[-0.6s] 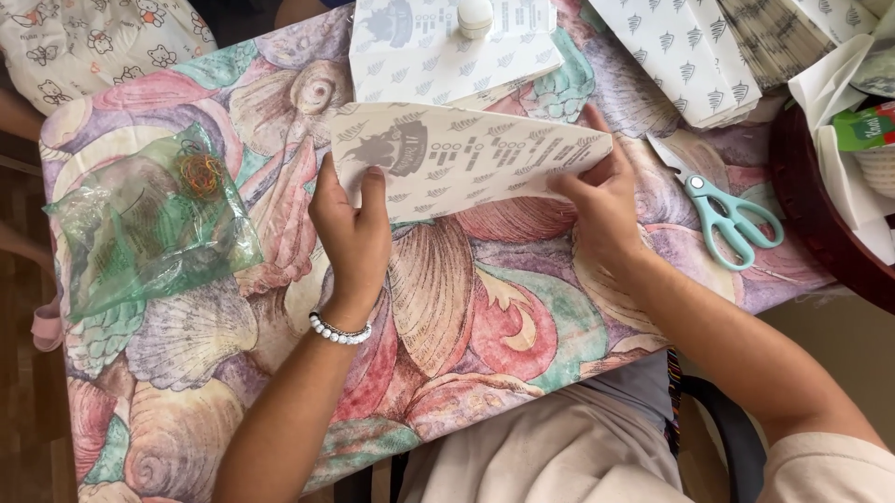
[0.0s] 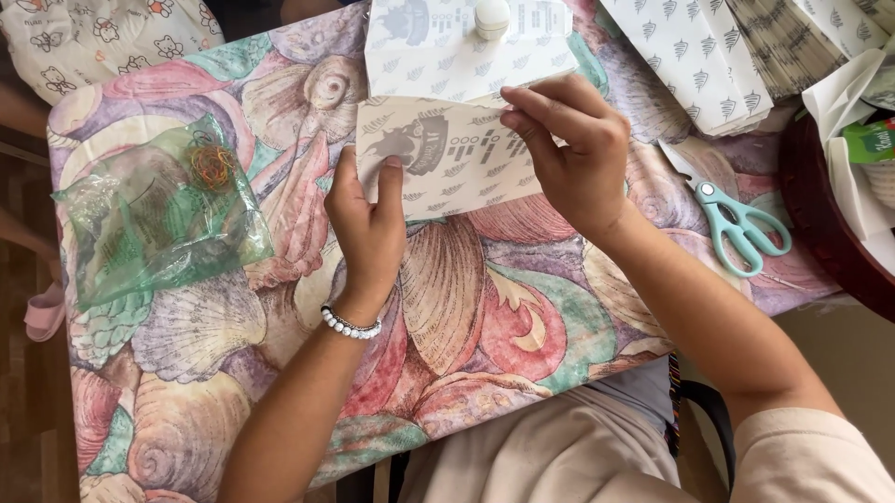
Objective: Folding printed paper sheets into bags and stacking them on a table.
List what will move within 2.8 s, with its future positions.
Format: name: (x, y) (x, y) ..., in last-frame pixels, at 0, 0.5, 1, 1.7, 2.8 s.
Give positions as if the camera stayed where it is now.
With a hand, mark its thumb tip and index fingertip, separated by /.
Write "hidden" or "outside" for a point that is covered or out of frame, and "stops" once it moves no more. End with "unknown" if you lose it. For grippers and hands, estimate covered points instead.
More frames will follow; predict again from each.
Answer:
white printed paper sheet: (461, 156) (474, 175) (499, 289) stops
left hand: (392, 159)/(390, 142) (414, 177)/(402, 140) (422, 209)/(425, 192) (421, 216)/(420, 217) (421, 225)/(423, 228)
right hand: (505, 109)/(505, 95) (526, 104)/(523, 106) (491, 206)/(490, 205) (486, 204)/(492, 209) (497, 221)/(493, 223)

